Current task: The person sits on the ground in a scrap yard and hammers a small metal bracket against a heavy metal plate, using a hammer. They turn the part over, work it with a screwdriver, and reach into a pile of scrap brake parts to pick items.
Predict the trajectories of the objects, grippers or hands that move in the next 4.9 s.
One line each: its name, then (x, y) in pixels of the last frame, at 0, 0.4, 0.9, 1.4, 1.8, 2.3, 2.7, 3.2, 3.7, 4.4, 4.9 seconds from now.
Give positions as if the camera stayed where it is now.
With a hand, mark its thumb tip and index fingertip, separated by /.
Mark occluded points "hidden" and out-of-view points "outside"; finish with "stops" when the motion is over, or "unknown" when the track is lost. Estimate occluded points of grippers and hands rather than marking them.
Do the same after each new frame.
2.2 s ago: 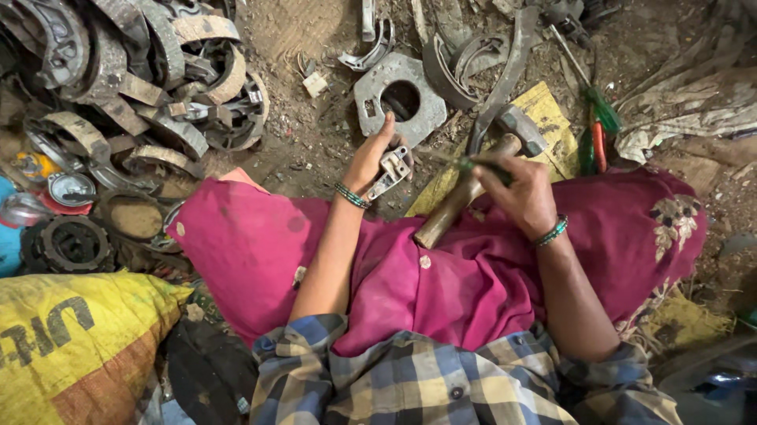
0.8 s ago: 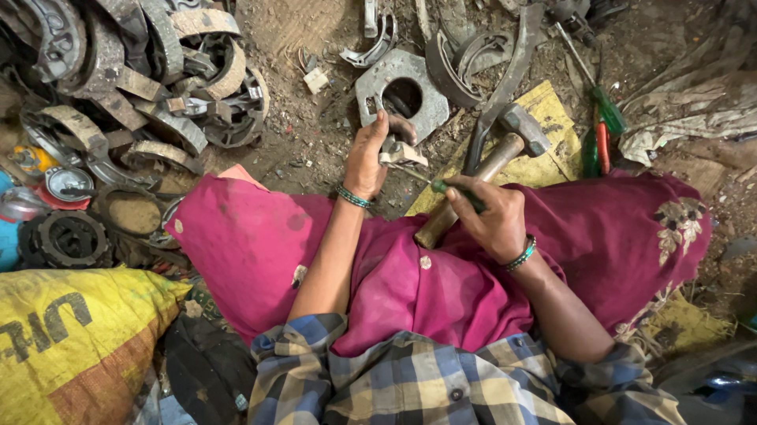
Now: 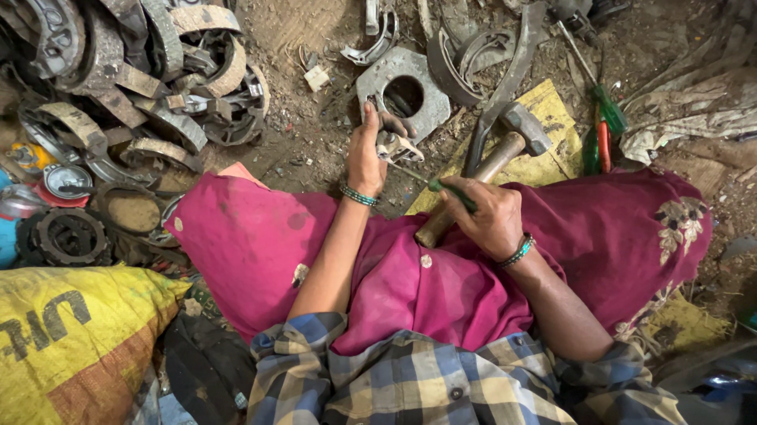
small silver metal bracket with white fitting: (400, 149) (400, 148) (401, 150) (403, 148) (400, 145) (403, 149) (402, 145) (402, 148) (403, 153) (407, 134) (406, 136)
left hand: (362, 108)/(399, 134) (361, 109)/(399, 135) (359, 108)/(397, 131) (360, 108)/(395, 128) (355, 108)/(392, 125) (371, 111)/(407, 134) (358, 109)/(394, 125) (360, 109)/(395, 129) (368, 112)/(403, 133) (375, 111)/(401, 114) (374, 111)/(399, 117)

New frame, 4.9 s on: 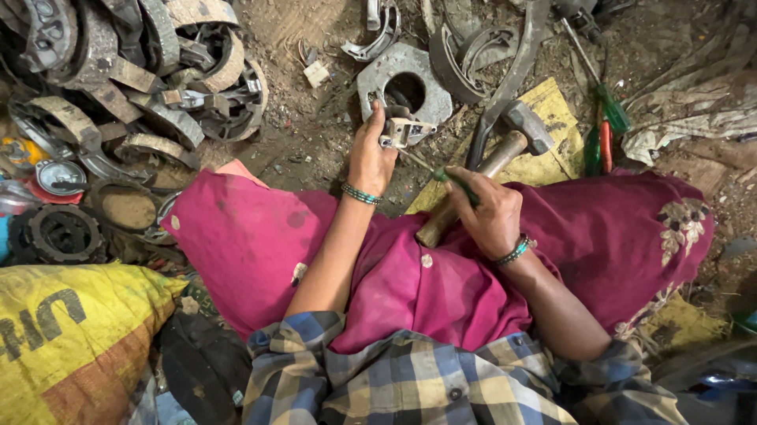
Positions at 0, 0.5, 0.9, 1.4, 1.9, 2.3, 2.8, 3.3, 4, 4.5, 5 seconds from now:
small silver metal bracket with white fitting: (406, 132) (406, 138) (409, 139) (414, 146) (405, 136) (399, 127) (388, 116) (383, 157) (372, 229) (376, 231) (398, 227)
green-handled screwdriver: (441, 175) (441, 178) (440, 179) (439, 182) (429, 188) (429, 197) (456, 217) (458, 310) (442, 420) (439, 410) (457, 404)
left hand: (373, 106)/(399, 113) (379, 107)/(400, 118) (384, 108)/(405, 122) (403, 116)/(416, 136) (377, 111)/(395, 128) (362, 103)/(382, 106) (342, 105)/(371, 100) (342, 138)/(377, 131) (313, 193)/(386, 207) (307, 195)/(395, 214) (342, 182)/(420, 209)
right hand: (449, 185)/(452, 167) (447, 188)/(447, 172) (447, 189)/(448, 172) (445, 189)/(448, 177) (429, 197)/(434, 178) (428, 194)/(431, 174) (467, 186)/(465, 165) (467, 246)/(460, 215) (447, 292)/(442, 263) (442, 290)/(435, 263) (454, 290)/(447, 264)

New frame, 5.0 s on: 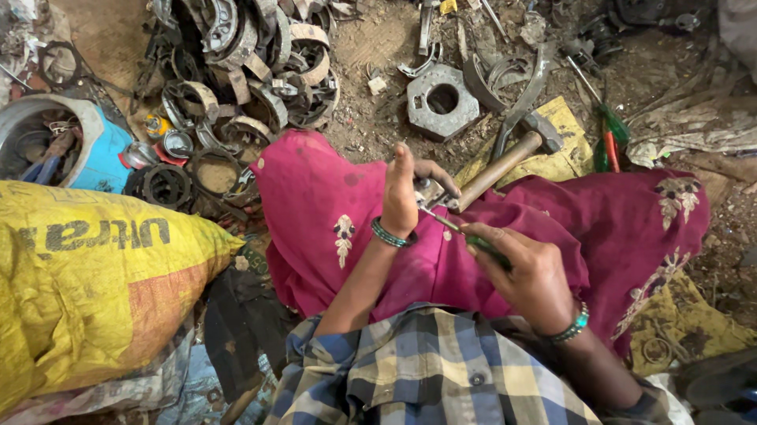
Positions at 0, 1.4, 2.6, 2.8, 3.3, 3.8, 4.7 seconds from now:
small silver metal bracket with white fitting: (431, 196) (416, 185) (455, 145) (454, 151) (447, 150) (442, 159) (463, 176)
green-handled screwdriver: (471, 237) (460, 230) (594, 139) (598, 132) stops
left hand: (392, 148)/(450, 188) (371, 163)/(431, 172) (459, 150)/(458, 117) (459, 160)/(459, 128) (453, 161)/(452, 129) (446, 152)/(443, 136) (451, 174)/(449, 170)
right hand: (475, 252)/(470, 225) (468, 235)/(454, 222) (581, 166)/(604, 138) (570, 170)/(593, 142) (559, 173)/(572, 150) (552, 171)/(563, 153) (490, 189)/(476, 186)

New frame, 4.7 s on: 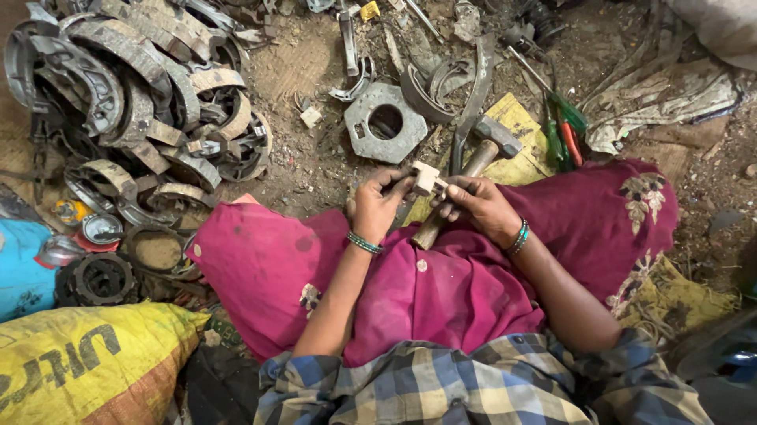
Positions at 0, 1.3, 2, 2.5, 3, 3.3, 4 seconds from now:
small silver metal bracket with white fitting: (423, 179) (418, 177) (429, 192) outside stops
left hand: (410, 183)/(407, 177) (406, 171)/(400, 177) (392, 157)/(390, 174) (375, 126)/(380, 142) (396, 130)/(401, 140) (405, 133)/(412, 145) (404, 129)/(413, 145)
right hand: (453, 189)/(438, 187) (442, 193)/(428, 186) (443, 193)/(439, 201) (557, 53)/(540, 55) (432, 65)/(429, 65) outside (433, 4)/outside

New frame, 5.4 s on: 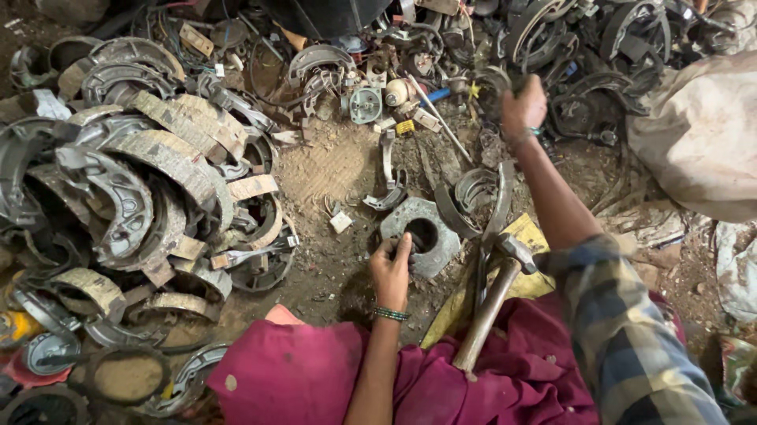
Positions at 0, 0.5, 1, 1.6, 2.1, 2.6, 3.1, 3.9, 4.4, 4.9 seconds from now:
curved dark brake shoe: (494, 85) (477, 201) stops
round tan metal disc: hidden hidden hidden hidden hidden hidden hidden (479, 64) (476, 143) outside
right hand: (499, 72)/(517, 71) (518, 132)/(516, 137) (472, 68)/(466, 34) (477, 92)/(480, 58) (472, 71)/(478, 53) (467, 67)/(474, 61) (474, 58)/(479, 55) (479, 68)/(479, 65) (487, 121)/(483, 119) outside

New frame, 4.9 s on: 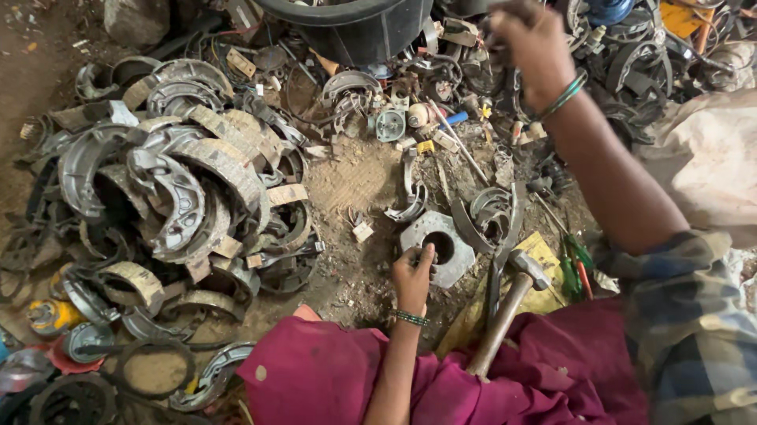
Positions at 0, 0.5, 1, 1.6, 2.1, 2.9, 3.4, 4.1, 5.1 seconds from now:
dark cylindrical metal part with lever: hidden (449, 94) (456, 94) (508, 258) (477, 286) (489, 300) (470, 297) (456, 293) (457, 299)
left hand: (431, 247)/(432, 259) (435, 256)/(437, 270) (435, 253)/(437, 269) (441, 252)/(438, 253) (483, 307)/(466, 278) (505, 339)/(480, 296) (458, 310)/(453, 282) (434, 301)/(434, 276) (443, 311)/(441, 285)
right hand: (495, 20)/(490, 15) (426, 92)/(449, 88) (444, 84)/(452, 77) (532, 255)/(512, 245) (497, 278)/(481, 273) (502, 309)/(470, 266) (498, 318)/(476, 272) (476, 321)/(474, 286) (470, 327)/(471, 284)

